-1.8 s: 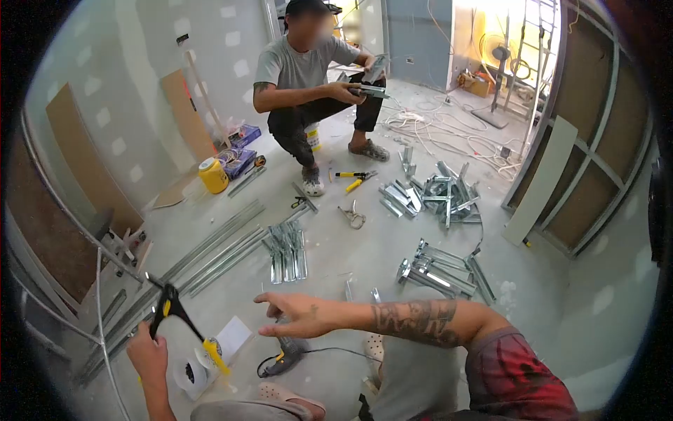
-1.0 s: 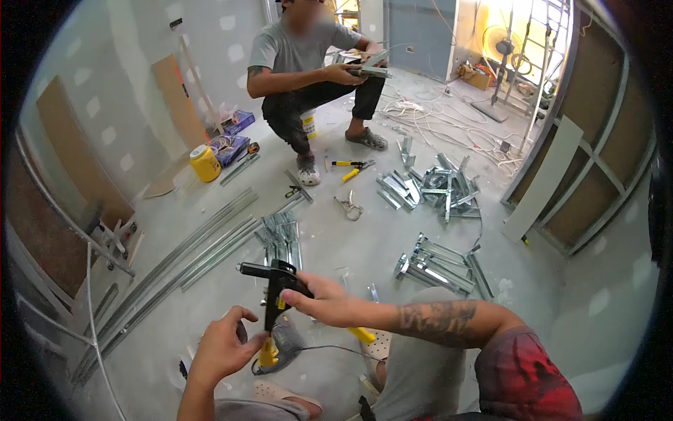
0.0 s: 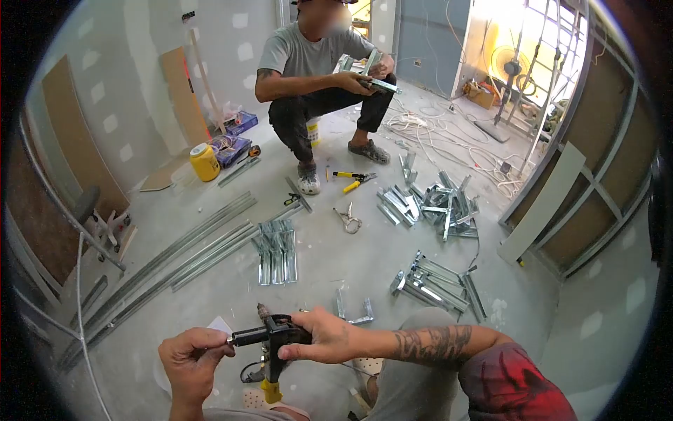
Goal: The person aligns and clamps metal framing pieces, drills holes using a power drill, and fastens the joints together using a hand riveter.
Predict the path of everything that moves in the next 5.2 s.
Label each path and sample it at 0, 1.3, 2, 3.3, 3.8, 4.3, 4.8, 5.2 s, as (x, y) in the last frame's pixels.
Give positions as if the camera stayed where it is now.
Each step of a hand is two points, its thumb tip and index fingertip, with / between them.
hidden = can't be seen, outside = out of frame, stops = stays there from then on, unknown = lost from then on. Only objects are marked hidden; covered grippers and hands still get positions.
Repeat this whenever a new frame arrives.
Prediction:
black and yellow hand riveter: (277, 343) (301, 293) (341, 269) (291, 314) (331, 344) (333, 345) (340, 344) (341, 341)
small silver rivet: (228, 340) (256, 215) (318, 194) hidden hidden hidden hidden hidden
left hand: (225, 342)/(219, 338) (261, 372)/(254, 360) (362, 344)/(309, 299) (291, 349)/(299, 321) (326, 372)/(333, 359) (328, 368)/(333, 362) (344, 360)/(344, 359) (346, 367)/(341, 371)
right hand: (280, 356)/(278, 335) (320, 338)/(268, 289) (327, 268)/(320, 270) (389, 262)/(383, 258) (335, 348)/(331, 355) (339, 341)/(331, 347) (334, 349)/(336, 350) (334, 343)/(337, 345)

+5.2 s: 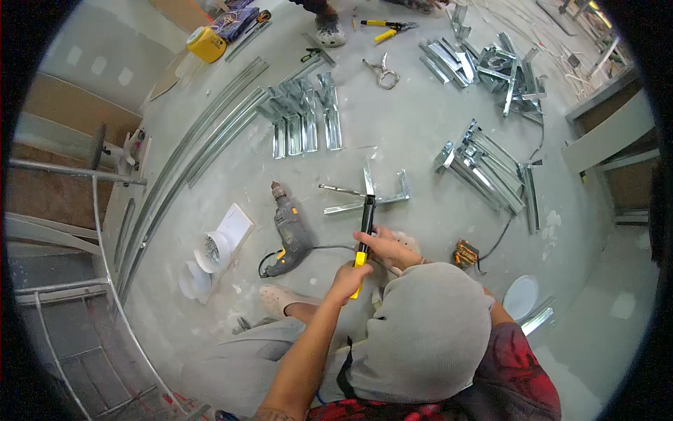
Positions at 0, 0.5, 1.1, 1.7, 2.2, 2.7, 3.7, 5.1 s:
black and yellow hand riveter: (366, 232) (361, 232) (363, 232) (369, 227) (368, 226) (368, 224) (300, 268) (340, 283)
F-shaped metal framing bracket: (374, 199) (374, 199) (374, 199) (374, 199) (374, 199) (374, 199) (368, 198) (364, 137)
locking C-clamp pliers: (341, 191) (341, 191) (341, 191) (341, 191) (341, 191) (341, 191) (341, 191) (303, 154)
left hand: (368, 268)/(364, 270) (363, 266)/(360, 261) (365, 261)/(356, 249) (372, 259)/(355, 242) (375, 261)/(374, 257) (375, 263)/(372, 262) (285, 299)/(273, 295) (278, 208)/(258, 184)
right hand: (356, 234)/(362, 234) (368, 227)/(355, 240) (375, 221)/(354, 236) (373, 234)/(367, 246) (370, 243)/(363, 248) (373, 240)/(362, 249) (381, 216)/(383, 207) (375, 175)/(378, 150)

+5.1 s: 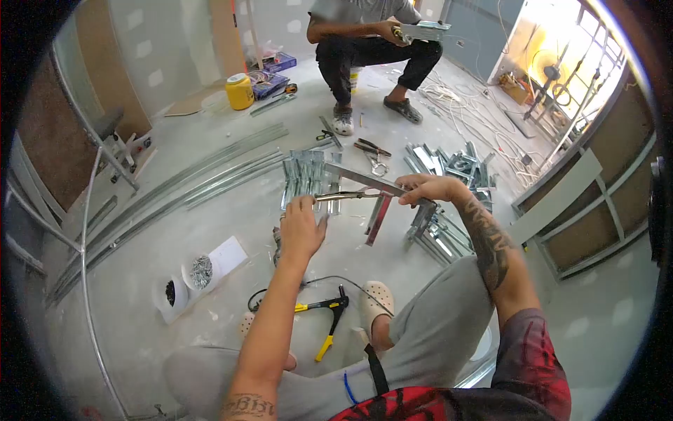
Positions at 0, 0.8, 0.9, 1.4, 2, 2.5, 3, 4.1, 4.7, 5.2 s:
F-shaped metal framing bracket: (385, 192) (384, 201) (385, 202) (386, 202) (360, 180) (344, 179) (320, 191) (351, 228) (393, 173) (380, 180)
locking C-clamp pliers: (341, 196) (348, 216) (348, 220) (353, 223) (331, 190) (317, 187) (296, 201) (323, 241) (283, 209) (282, 195)
left hand: (326, 221)/(316, 202) (324, 229)/(323, 219) (331, 233)/(330, 221) (331, 229)/(340, 233) (311, 199)/(302, 183) (292, 189)/(285, 181) (275, 195)/(274, 192) (320, 253)/(313, 239) (283, 219)/(278, 210) (298, 212)/(290, 189)
right hand: (400, 204)/(396, 197) (383, 213)/(385, 199) (386, 214)/(387, 198) (391, 214)/(384, 195) (377, 198)/(374, 169) (360, 205)/(365, 175) (337, 218)/(346, 190) (350, 238)/(352, 218) (384, 158)/(383, 166) (374, 157)/(369, 171)

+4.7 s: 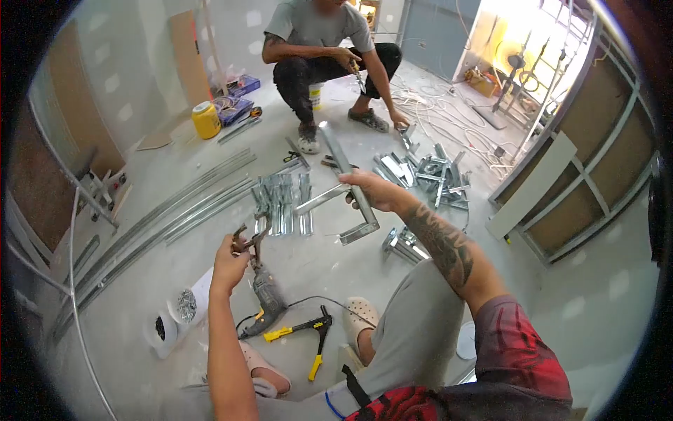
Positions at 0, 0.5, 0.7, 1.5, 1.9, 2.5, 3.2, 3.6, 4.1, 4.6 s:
F-shaped metal framing bracket: (352, 193) (336, 203) (328, 228) (316, 237) (310, 232) (304, 226) (299, 227) (325, 186) (340, 180) (328, 213)
locking C-clamp pliers: (250, 240) (243, 230) (278, 240) (286, 254) (278, 249) (269, 250) (271, 245) (201, 308) (184, 292) (169, 243)
left hand: (251, 250)/(246, 241) (259, 245)/(249, 223) (292, 266)/(279, 246) (302, 272)/(299, 261) (293, 272)/(292, 261) (284, 267)/(280, 259) (282, 263)/(280, 257) (203, 322)/(198, 324) (174, 281)/(191, 307) (165, 263)/(179, 263)
right hand: (341, 179)/(342, 186) (327, 181)/(326, 194) (312, 203)/(310, 206) (300, 213)/(300, 227) (310, 220)/(293, 243) (304, 210)/(283, 229) (297, 211)/(293, 229) (337, 164)/(323, 172) (359, 147)/(325, 165) (336, 172)/(304, 185)

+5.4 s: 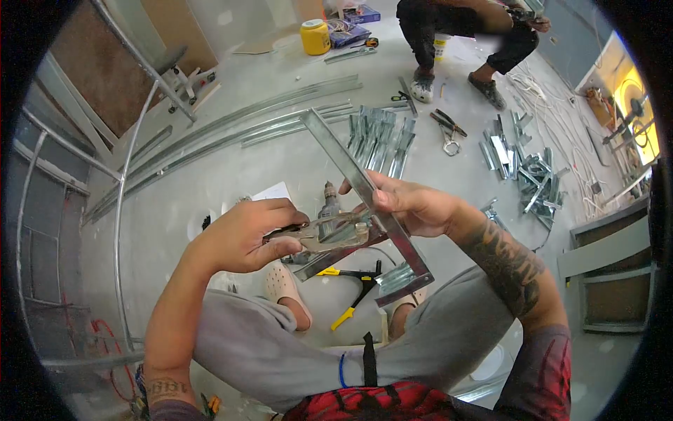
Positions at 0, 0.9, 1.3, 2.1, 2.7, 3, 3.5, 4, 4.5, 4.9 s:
F-shaped metal framing bracket: (370, 205) (367, 214) (360, 213) (365, 215) (370, 216) (301, 146) (351, 146) (375, 138) (387, 151) (394, 141)
locking C-clamp pliers: (321, 232) (333, 243) (333, 252) (340, 243) (335, 233) (286, 171) (355, 175) (377, 178) (390, 202) (407, 204)
left hand: (300, 246)/(300, 223) (310, 256)/(313, 234) (314, 261)/(316, 238) (315, 256)/(301, 229) (320, 248)/(295, 225) (289, 192)/(275, 198) (366, 190)/(354, 191) (390, 208)/(370, 201) (348, 168)/(344, 155) (372, 186)/(370, 160)
right hand: (375, 192)/(342, 192) (366, 212)/(339, 206) (362, 216)/(336, 205) (365, 203)/(348, 196) (363, 197)/(350, 187) (395, 158)/(403, 133) (388, 219)/(395, 176) (399, 205)/(400, 178) (409, 199)/(407, 180) (423, 193)/(419, 167)

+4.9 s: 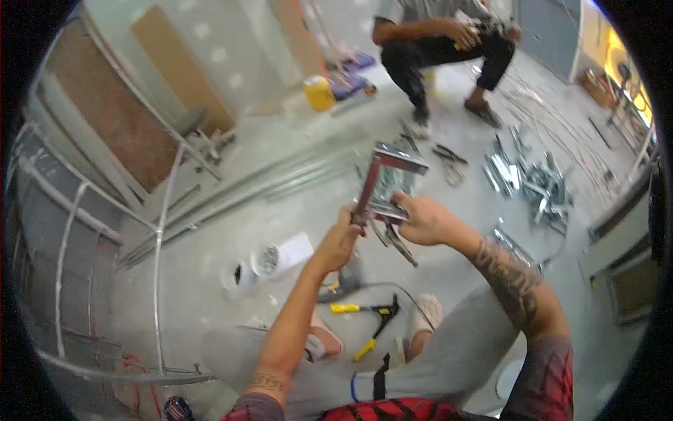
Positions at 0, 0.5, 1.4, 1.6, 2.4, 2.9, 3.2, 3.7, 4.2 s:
F-shaped metal framing bracket: (373, 187) (359, 203) (382, 208) (377, 195) (430, 169) (417, 194) (417, 196) (415, 194) (429, 160)
locking C-clamp pliers: (391, 238) (388, 249) (432, 187) (415, 156) (489, 149) (474, 172) (471, 175) (472, 169) (477, 128)
left hand: (359, 227)/(358, 206) (360, 240)/(358, 219) (383, 227)/(369, 201) (367, 213)/(358, 188) (393, 242)/(380, 191) (388, 242)/(382, 197) (387, 252)/(394, 206) (385, 252)/(389, 202) unknown
right hand: (403, 227)/(398, 205) (406, 235)/(397, 214) (410, 251)/(417, 246) (400, 271)/(399, 249) (438, 189)/(434, 167) (425, 220)/(421, 191) (422, 221)/(417, 191) (421, 219)/(417, 194) (437, 174)/(427, 165)

